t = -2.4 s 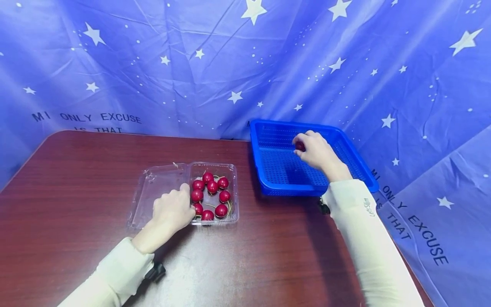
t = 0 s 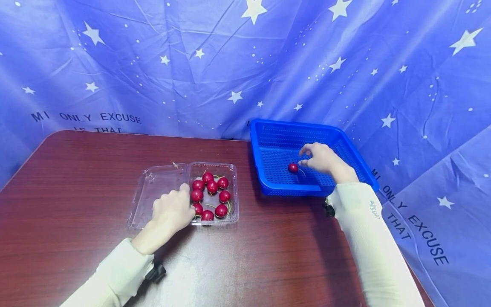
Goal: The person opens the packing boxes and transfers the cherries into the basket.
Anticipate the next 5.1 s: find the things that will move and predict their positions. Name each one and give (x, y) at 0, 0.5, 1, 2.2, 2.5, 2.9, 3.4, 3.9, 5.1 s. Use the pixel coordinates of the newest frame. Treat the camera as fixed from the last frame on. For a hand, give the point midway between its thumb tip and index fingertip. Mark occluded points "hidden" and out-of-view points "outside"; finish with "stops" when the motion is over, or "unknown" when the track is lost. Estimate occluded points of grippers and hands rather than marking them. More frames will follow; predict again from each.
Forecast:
right hand: (307, 159) (298, 150) (286, 141) (228, 159) (219, 171) (215, 185) (214, 195) (214, 198) (214, 199)

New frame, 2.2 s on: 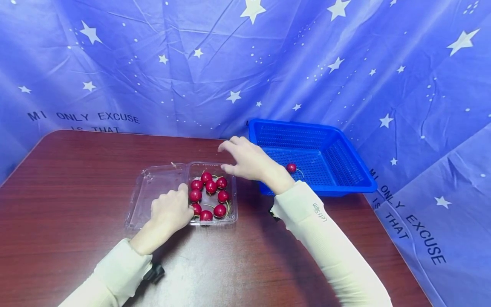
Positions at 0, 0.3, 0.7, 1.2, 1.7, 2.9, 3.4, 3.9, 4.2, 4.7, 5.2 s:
red cherry: (211, 187) (211, 187) (211, 187) hidden hidden hidden hidden (208, 182) (219, 171) (233, 157) (250, 148)
right hand: (226, 159) (218, 171) (214, 185) (213, 195) (213, 198) (213, 199) (213, 195) (216, 184) (223, 174) (235, 161) (251, 151)

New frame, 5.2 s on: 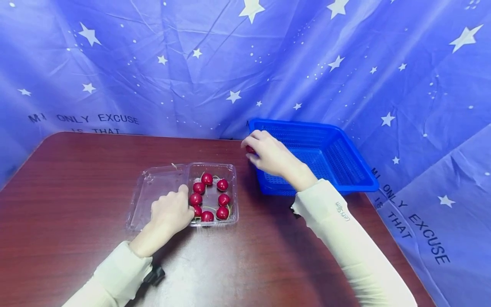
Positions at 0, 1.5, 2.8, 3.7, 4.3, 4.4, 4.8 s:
red cherry: (250, 148) (307, 144) (301, 162) (281, 169) stops
right hand: (251, 151) (311, 148) (307, 166) (306, 168) (310, 162) (310, 161) (307, 154)

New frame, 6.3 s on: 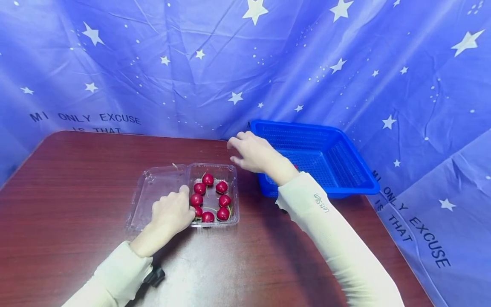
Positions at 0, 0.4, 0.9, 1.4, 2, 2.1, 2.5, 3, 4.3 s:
right hand: (236, 153) (220, 165) (212, 179) (210, 186) (213, 189) (213, 190) (215, 190) (214, 191) (219, 179)

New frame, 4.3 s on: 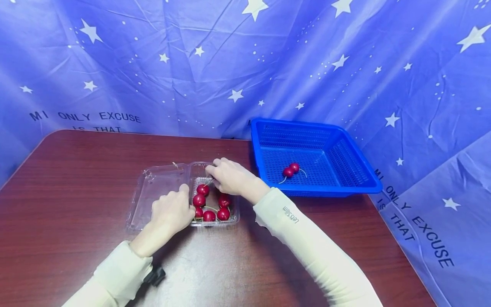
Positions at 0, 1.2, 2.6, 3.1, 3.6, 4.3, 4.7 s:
red cherry: (216, 182) (250, 146) (304, 139) (311, 146) (310, 158) (298, 175) (298, 175)
right hand: (219, 178) (250, 148) (305, 141) (313, 149) (312, 161) (311, 166) (311, 166)

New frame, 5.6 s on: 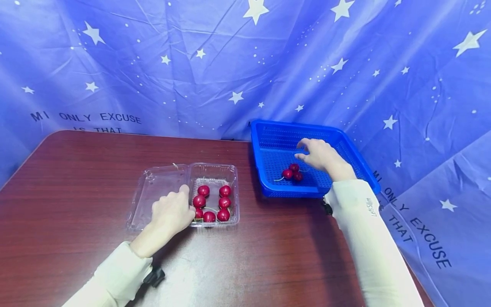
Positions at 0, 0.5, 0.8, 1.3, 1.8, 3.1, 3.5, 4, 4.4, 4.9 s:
right hand: (302, 152) (288, 148) (277, 144) (250, 149) (223, 168) (207, 196) (209, 197) (209, 197) (209, 196) (213, 188)

